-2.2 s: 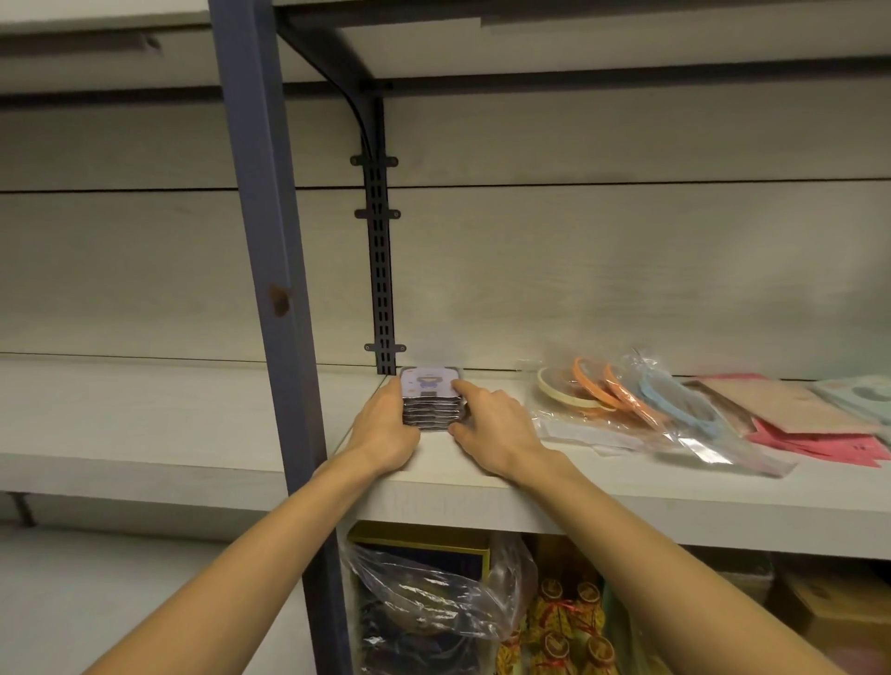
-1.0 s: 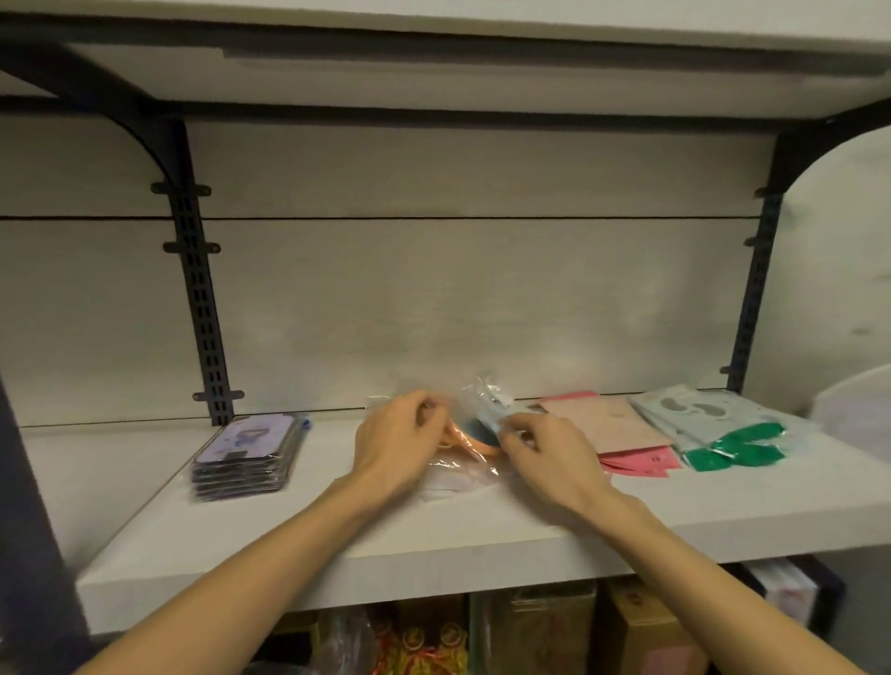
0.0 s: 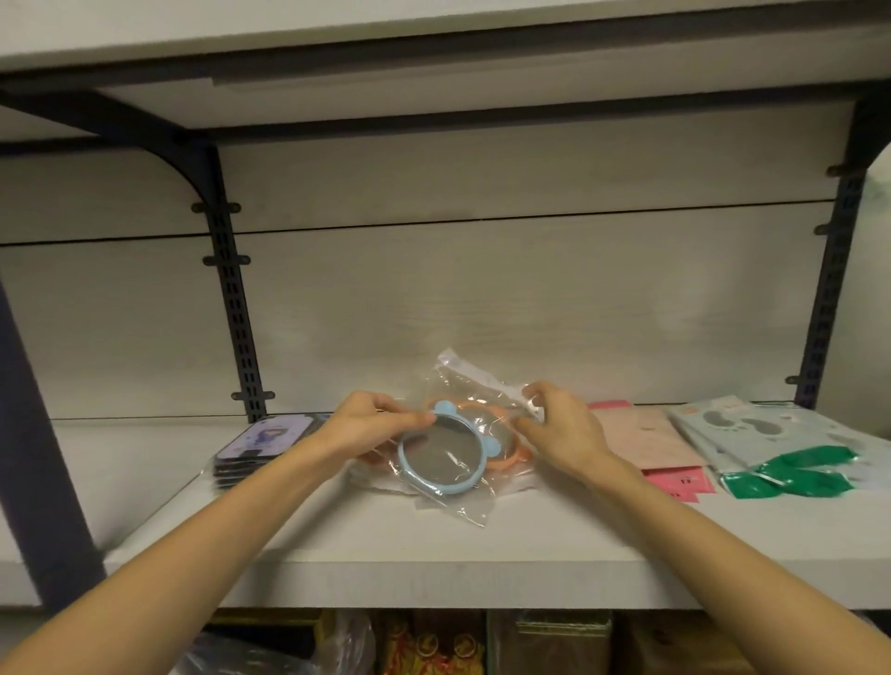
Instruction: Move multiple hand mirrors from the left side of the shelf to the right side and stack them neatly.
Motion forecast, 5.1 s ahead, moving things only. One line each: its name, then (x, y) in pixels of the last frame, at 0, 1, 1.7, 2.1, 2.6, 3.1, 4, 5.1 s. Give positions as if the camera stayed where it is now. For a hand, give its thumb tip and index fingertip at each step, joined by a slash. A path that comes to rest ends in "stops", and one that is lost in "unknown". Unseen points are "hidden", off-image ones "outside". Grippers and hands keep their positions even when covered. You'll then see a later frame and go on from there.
blue round mirror in clear bag: (443, 454) (401, 468) (403, 469) (403, 477) (399, 476) (385, 483) (395, 498) (397, 505)
orange round mirror in clear bag: (496, 437) (474, 438) (469, 433) (505, 419) (511, 396) (418, 473) (398, 468) (395, 481)
orange round mirror in clear bag: (421, 427) (421, 427) (421, 427) (421, 427) (421, 427) (440, 425) (467, 422) (426, 460)
left hand: (436, 414)/(420, 427) (378, 425)/(363, 413) (384, 425)/(369, 425) (388, 434)/(365, 427) (378, 433)/(355, 428) (371, 412)/(361, 431) (355, 427)/(353, 435) (378, 432)/(372, 443)
right hand: (515, 415)/(522, 394) (482, 423)/(528, 437) (483, 428)/(497, 422) (527, 409)/(538, 381) (537, 391)/(566, 353) (434, 449)/(442, 395) (499, 404)/(532, 372) (410, 396)/(441, 377)

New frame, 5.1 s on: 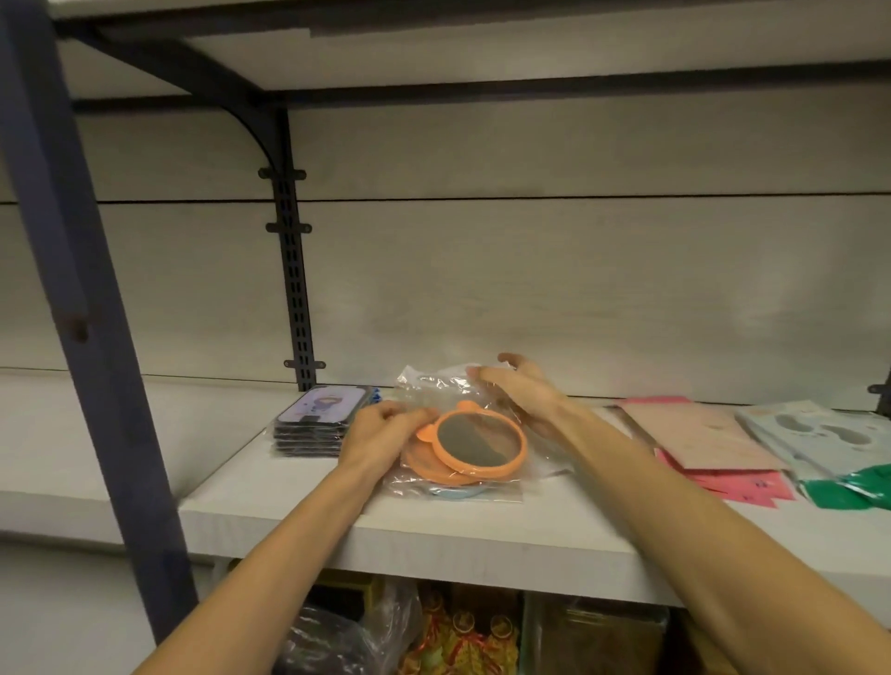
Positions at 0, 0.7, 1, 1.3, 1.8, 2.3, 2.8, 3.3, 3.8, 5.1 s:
orange round mirror in clear bag: (479, 440) (478, 437) (479, 438) (476, 442) (474, 444) (476, 444) (463, 449) (464, 450) (469, 449) (482, 450)
orange round mirror in clear bag: hidden (524, 406) (586, 375) (526, 407) (498, 424) (493, 419) (462, 422) (454, 419) (461, 418) (468, 420)
cream round mirror in clear bag: hidden hidden hidden hidden hidden hidden hidden hidden (516, 403) (542, 368)
left hand: (439, 407)/(427, 419) (434, 408)/(422, 414) (433, 414)/(426, 422) (434, 410)/(425, 422) (426, 378)/(424, 419) (431, 410)/(428, 416) (440, 406)/(439, 418) (426, 415)/(416, 416) (433, 415)/(421, 420) (443, 412)/(427, 401)
right hand: (467, 374)/(495, 359) (569, 412)/(568, 378) (638, 363)/(635, 331) (596, 380)/(573, 347) (481, 383)/(454, 376) (515, 404)/(537, 398) (485, 417)/(485, 401) (500, 405)/(527, 393) (542, 398)/(547, 388) (549, 326)/(517, 308)

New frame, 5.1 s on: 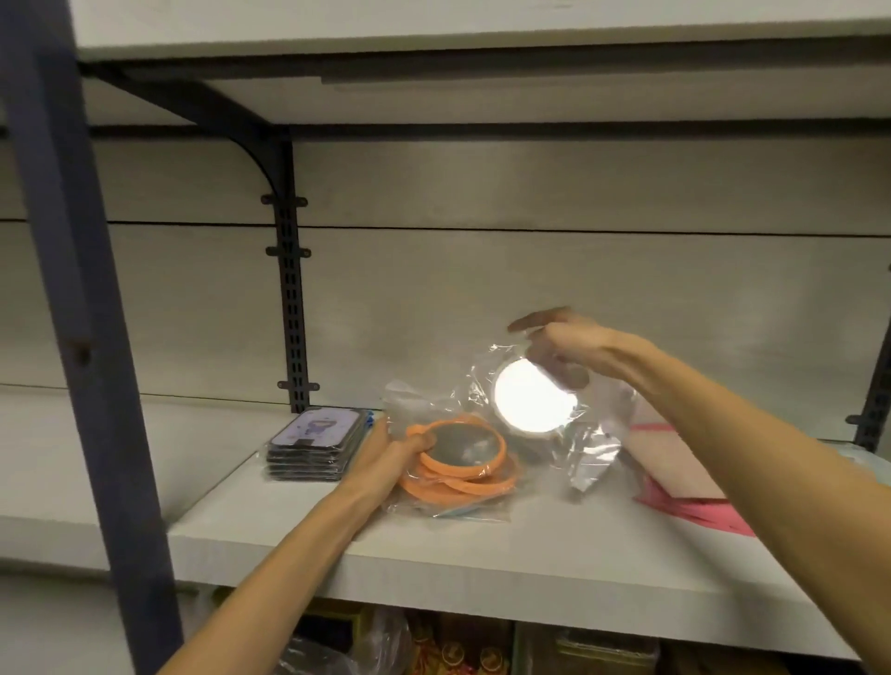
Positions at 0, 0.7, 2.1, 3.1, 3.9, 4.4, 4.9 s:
blue round mirror in clear bag: (457, 505) (453, 503) (451, 505) hidden hidden hidden (503, 480)
orange round mirror in clear bag: (444, 490) (443, 486) (438, 483) hidden hidden hidden (503, 469)
orange round mirror in clear bag: (475, 476) (479, 475) (469, 475) hidden hidden hidden (508, 461)
orange round mirror in clear bag: (462, 445) (464, 457) (464, 452) (493, 386) (512, 416) (504, 410) (507, 452)
cream round mirror in clear bag: (535, 395) (489, 431) (497, 450) (513, 432) (518, 468) (510, 464) (510, 421)
left hand: (437, 438)/(422, 426) (448, 432)/(421, 414) (442, 406)/(416, 411) (480, 429)/(457, 366) (527, 461)/(434, 368) (505, 437)/(463, 391) (501, 382)/(483, 423)
right hand: (542, 355)/(511, 335) (504, 365)/(511, 360) (512, 398)/(518, 376) (509, 371)/(522, 362) (529, 420)/(540, 388) (527, 437)/(528, 406) (526, 427)/(536, 442)

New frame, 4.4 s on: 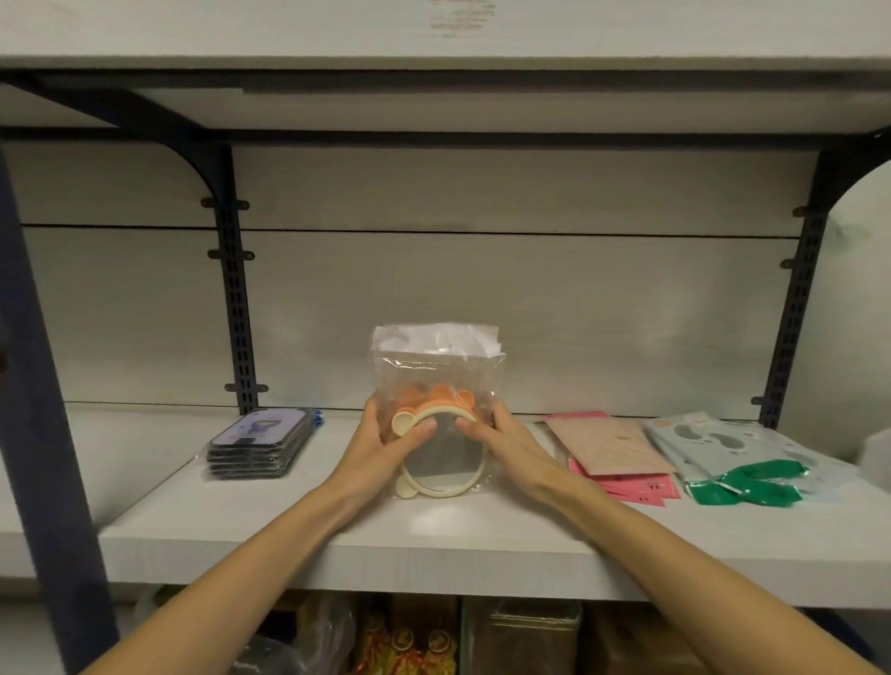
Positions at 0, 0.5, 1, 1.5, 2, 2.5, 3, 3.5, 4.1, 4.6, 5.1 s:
blue round mirror in clear bag: hidden (437, 468) (440, 473) (441, 475) (441, 474) (432, 471) (432, 474) (436, 474) (432, 474) (435, 475) (417, 471)
orange round mirror in clear bag: hidden (437, 458) (440, 461) (441, 461) (443, 460) (431, 457) (430, 460) (438, 460) (434, 458) (435, 461) (417, 459)
orange round mirror in clear bag: hidden (442, 450) (442, 449) (445, 448) (448, 447) (436, 445) (433, 448) (439, 446) (436, 444) (437, 449) (420, 447)
orange round mirror in clear bag: (437, 402) (440, 442) (439, 437) (441, 435) (444, 434) (431, 432) (429, 433) (437, 431) (432, 431) (433, 436) (417, 434)
cream round mirror in clear bag: (443, 452) (444, 413) (444, 413) (442, 411) (444, 411) (434, 409) (429, 411) (438, 411) (430, 409) (430, 411) (420, 408)
left hand: (436, 427)/(400, 386) (434, 376)/(422, 416) (436, 462)/(394, 422) (422, 499)/(384, 414) (427, 491)/(390, 406) (422, 479)/(383, 413) (416, 471)/(390, 421) (412, 487)/(389, 412) (414, 487)/(381, 411) (417, 479)/(394, 399) (399, 480)/(387, 403)
right hand: (456, 426)/(462, 398) (458, 418)/(466, 431) (462, 439)/(476, 432) (461, 478)/(497, 410) (455, 485)/(497, 408) (448, 474)/(466, 423) (454, 467)/(451, 439) (451, 483)/(472, 425) (448, 483)/(471, 427) (445, 481)/(468, 406) (431, 482)/(457, 410)

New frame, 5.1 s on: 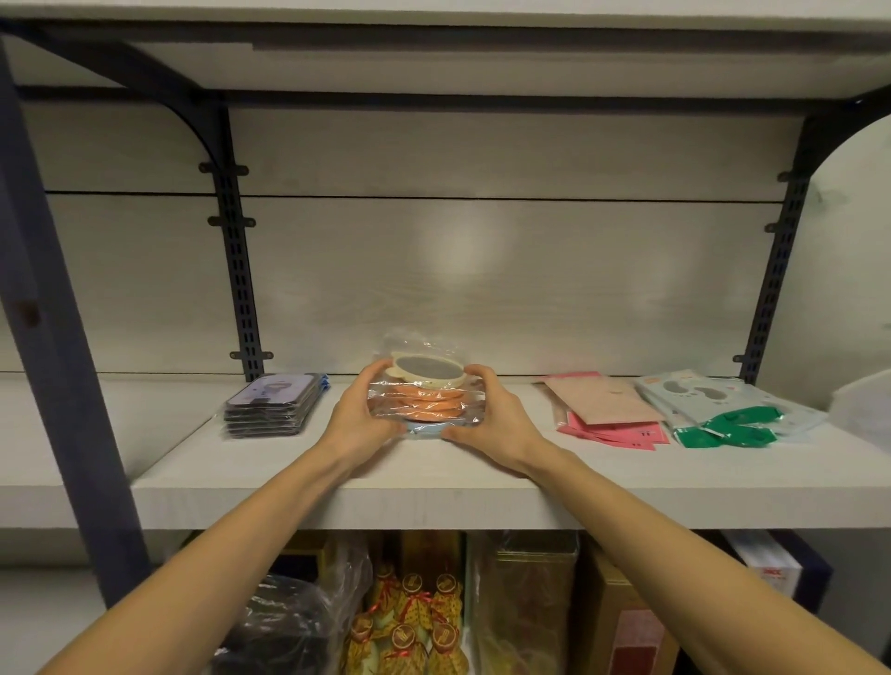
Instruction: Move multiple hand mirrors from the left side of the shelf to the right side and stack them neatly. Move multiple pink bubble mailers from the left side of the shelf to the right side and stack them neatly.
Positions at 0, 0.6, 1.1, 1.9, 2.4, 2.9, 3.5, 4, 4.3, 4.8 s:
pink quilted packet: (601, 399) (601, 399) (601, 399) (606, 396) (553, 396) (546, 393) (551, 399) (541, 406) (550, 408) (544, 415)
pink quilted packet: hidden hidden hidden hidden (608, 400) (606, 395) (610, 395) (626, 340) (608, 332) (588, 368)
left hand: (412, 432)/(397, 363) (409, 423)/(371, 356) (401, 413)/(362, 358) (597, 392)/(567, 378) (562, 381)/(525, 367) (546, 372)/(520, 360) (550, 374)/(530, 360) (532, 381)/(514, 374) (547, 380)/(528, 376) (541, 370)/(520, 365)
right hand: (441, 433)/(463, 368) (443, 415)/(462, 364) (446, 408)/(467, 352) (634, 413)/(630, 412) (615, 390)/(607, 374) (603, 381)/(607, 351) (620, 363)/(613, 358) (671, 324)/(668, 314) (651, 336)/(643, 320) (618, 345)/(622, 354)

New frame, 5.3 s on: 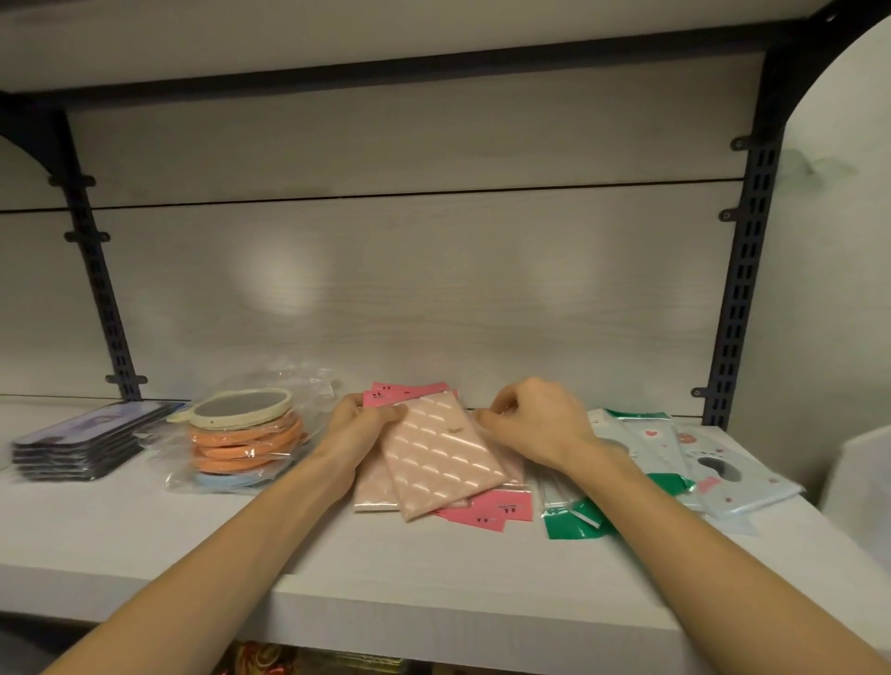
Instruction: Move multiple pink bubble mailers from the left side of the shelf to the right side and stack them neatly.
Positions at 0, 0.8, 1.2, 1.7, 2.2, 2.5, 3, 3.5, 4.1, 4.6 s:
pink quilted packet: (376, 480) (354, 490) (353, 489) (354, 490) (357, 486) (354, 487) (352, 487) (345, 491) (333, 486) (357, 482)
pink quilted packet: (436, 452) (422, 465) (420, 458) (421, 462) (425, 471) (415, 482) (415, 495) (411, 505) (378, 498) (395, 491)
pink quilted packet: (507, 470) (494, 448) (506, 438) (518, 370) (470, 394) (443, 420) (435, 450) (432, 455) (421, 451) (421, 443)
pink quilted packet: hidden hidden (486, 494) (486, 494) (486, 494) (486, 494) (486, 494) (491, 483) (497, 471) (498, 418)
left hand: (408, 411)/(389, 405) (400, 417)/(389, 413) (395, 407)/(384, 398) (392, 420)/(384, 418) (382, 393)/(396, 412) (391, 408)/(379, 411) (397, 416)/(388, 418) (402, 415)/(390, 414) (385, 408)/(383, 399) (378, 404)/(368, 399)
right hand: (475, 411)/(495, 424) (473, 431)/(508, 397) (515, 395)/(517, 391) (568, 348)/(574, 345) (509, 402)/(517, 378) (475, 411)/(506, 424) (483, 430)/(494, 406) (481, 451)/(500, 420) (484, 430)/(493, 416) (523, 376)/(531, 363)

